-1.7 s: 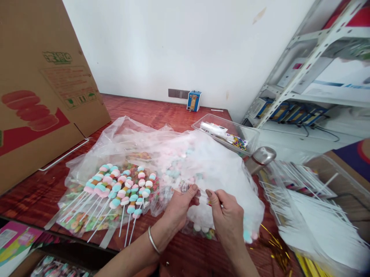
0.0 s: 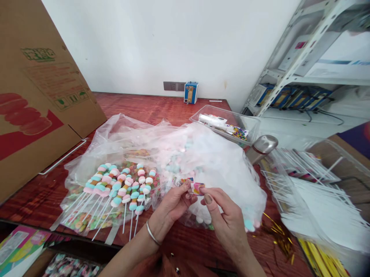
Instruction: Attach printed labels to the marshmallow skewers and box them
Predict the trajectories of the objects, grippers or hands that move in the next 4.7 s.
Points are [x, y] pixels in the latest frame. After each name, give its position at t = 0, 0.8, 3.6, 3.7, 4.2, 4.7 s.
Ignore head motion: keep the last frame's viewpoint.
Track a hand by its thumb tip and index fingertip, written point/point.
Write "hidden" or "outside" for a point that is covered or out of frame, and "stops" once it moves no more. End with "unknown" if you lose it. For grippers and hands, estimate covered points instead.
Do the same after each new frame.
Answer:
clear printed candy sleeve: [190, 185] [69, 212] [175, 169] [177, 170] [185, 171] [185, 171]
pastel marshmallow skewer: hidden hidden [189, 197] [191, 197] [193, 192] [192, 189]
left hand: [193, 182]/[192, 186] [74, 196]/[70, 205] [179, 165]/[178, 167] [181, 165]/[180, 168] [187, 168]/[190, 170] [185, 167]/[190, 174]
right hand: [206, 198]/[198, 192] [164, 210]/[159, 209] [207, 227]/[199, 232] [207, 228]/[201, 230] [209, 220]/[202, 227] [207, 219]/[201, 211]

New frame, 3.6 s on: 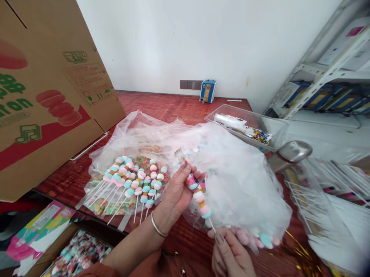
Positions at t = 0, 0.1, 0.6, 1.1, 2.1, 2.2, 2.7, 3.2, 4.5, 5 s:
clear printed candy sleeve: [187, 168] [189, 169] [197, 171] [197, 172] [202, 168] [204, 167] [196, 174] [200, 174] [205, 175] [208, 176]
pastel marshmallow skewer: [200, 199] [201, 199] [204, 194] [203, 191] [207, 189] [209, 187] [205, 190] [207, 192] [212, 192] [213, 190]
left hand: [192, 165]/[190, 167] [194, 165]/[193, 168] [200, 168]/[203, 171] [198, 168]/[203, 175] [201, 172]/[210, 177] [201, 171]/[211, 173] [195, 164]/[201, 171] [201, 163]/[208, 172] [203, 167]/[212, 177] [209, 171]/[219, 183]
right hand: [217, 234]/[207, 237] [217, 235]/[210, 235] [219, 226]/[212, 232] [217, 225]/[212, 216] [219, 218]/[208, 214] [222, 215]/[209, 217] [216, 218]/[212, 211] [219, 218]/[209, 223] [220, 215]/[217, 218] [222, 211]/[218, 217]

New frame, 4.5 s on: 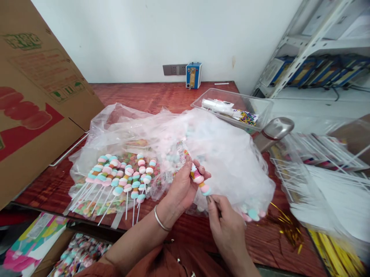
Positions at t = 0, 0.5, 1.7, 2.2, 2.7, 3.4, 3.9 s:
clear printed candy sleeve: [191, 163] [193, 164] [193, 170] [194, 164] [196, 168] [194, 163] [194, 172]
pastel marshmallow skewer: [199, 178] [200, 177] [196, 175] [198, 172] [198, 173] [197, 168] [196, 176]
left hand: [188, 155]/[198, 164] [193, 158]/[204, 169] [194, 160]/[202, 165] [204, 171]/[211, 169] [204, 169]/[209, 167] [196, 160]/[201, 157] [195, 156]/[199, 160]
right hand: [208, 199]/[206, 202] [209, 196]/[206, 201] [208, 197]/[207, 191] [210, 196]/[203, 201] [206, 196]/[199, 196] [210, 198]/[205, 207] [209, 201]/[204, 198]

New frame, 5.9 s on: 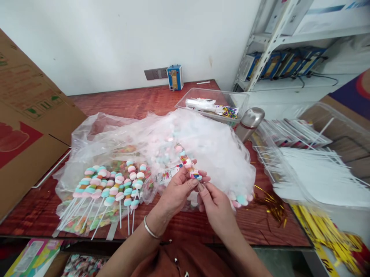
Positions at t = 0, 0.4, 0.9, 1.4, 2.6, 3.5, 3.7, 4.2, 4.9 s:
clear printed candy sleeve: [187, 163] [190, 163] [188, 157] [198, 160] [187, 155] [185, 162] [188, 162] [190, 166] [224, 195]
pastel marshmallow skewer: [188, 165] [191, 165] [189, 159] [197, 163] [187, 155] [185, 160] [188, 161] [191, 167] [223, 196]
left hand: [200, 179]/[198, 165] [201, 181]/[202, 174] [197, 173]/[197, 164] [200, 179]/[197, 162] [197, 176]/[204, 183] [195, 174]/[199, 179] [199, 178]/[200, 188] [201, 186]/[207, 185] [220, 211]/[217, 215]
right hand: [201, 185]/[197, 192] [202, 183]/[200, 179] [198, 186]/[194, 183] [201, 182]/[199, 183] [202, 187]/[197, 190] [201, 187]/[194, 185] [202, 184]/[199, 186] [197, 186]/[200, 200] [263, 244]/[257, 242]

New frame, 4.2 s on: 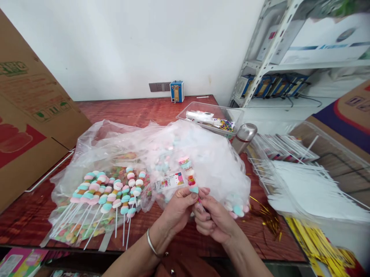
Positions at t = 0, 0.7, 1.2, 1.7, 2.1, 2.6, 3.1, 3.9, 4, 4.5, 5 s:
clear printed candy sleeve: [190, 175] [221, 204] [237, 218] [243, 228] [236, 214] [235, 205] [216, 188] [209, 272] outside [208, 236] [210, 215]
pastel marshmallow skewer: [190, 175] [220, 205] [235, 219] [241, 228] [235, 214] [233, 205] [215, 189] [209, 267] outside [209, 234] [209, 219]
gold twist tie: hidden hidden hidden hidden [218, 218] [216, 215] [209, 208] [212, 224] [211, 227] [223, 221] [203, 251]
left hand: [200, 194]/[205, 193] [217, 220]/[214, 225] [223, 224]/[222, 232] [216, 231]/[228, 228] [217, 218]/[220, 217] [217, 217]/[221, 214] [211, 206]/[212, 212] [208, 221]/[217, 232] [207, 226]/[213, 243] [204, 226]/[199, 198] [207, 219]/[212, 190]
right hand: [196, 194]/[198, 209] [259, 257]/[253, 255] [264, 247]/[262, 253] [236, 236]/[232, 245] [222, 228]/[219, 233] [223, 218]/[220, 224] [212, 218]/[211, 209] [214, 228]/[215, 237] [210, 234]/[213, 244] [227, 233]/[220, 231] [208, 243]/[211, 255]

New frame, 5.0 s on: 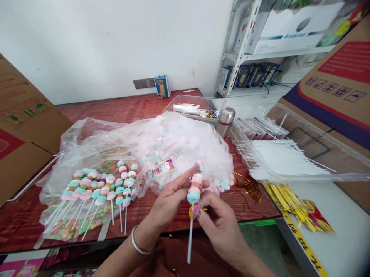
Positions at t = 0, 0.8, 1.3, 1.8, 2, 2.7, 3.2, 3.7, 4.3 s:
clear printed candy sleeve: [196, 184] [197, 197] [182, 193] [94, 205] outside hidden hidden hidden hidden
pastel marshmallow skewer: [195, 187] [196, 199] [184, 192] [94, 205] outside hidden hidden hidden hidden
gold twist tie: [192, 212] [185, 223] [191, 192] hidden hidden hidden hidden hidden hidden
clear printed candy sleeve: [160, 168] [160, 168] [160, 168] [160, 168] [161, 169] [167, 169] [178, 158] [177, 158] [177, 161]
right hand: [196, 206]/[198, 214] [183, 214]/[184, 218] [190, 195]/[191, 200] [169, 198]/[175, 206] [169, 169]/[169, 169] [171, 161]/[167, 160] [185, 153]/[185, 152] [179, 154]/[183, 157] [178, 158]/[184, 167]

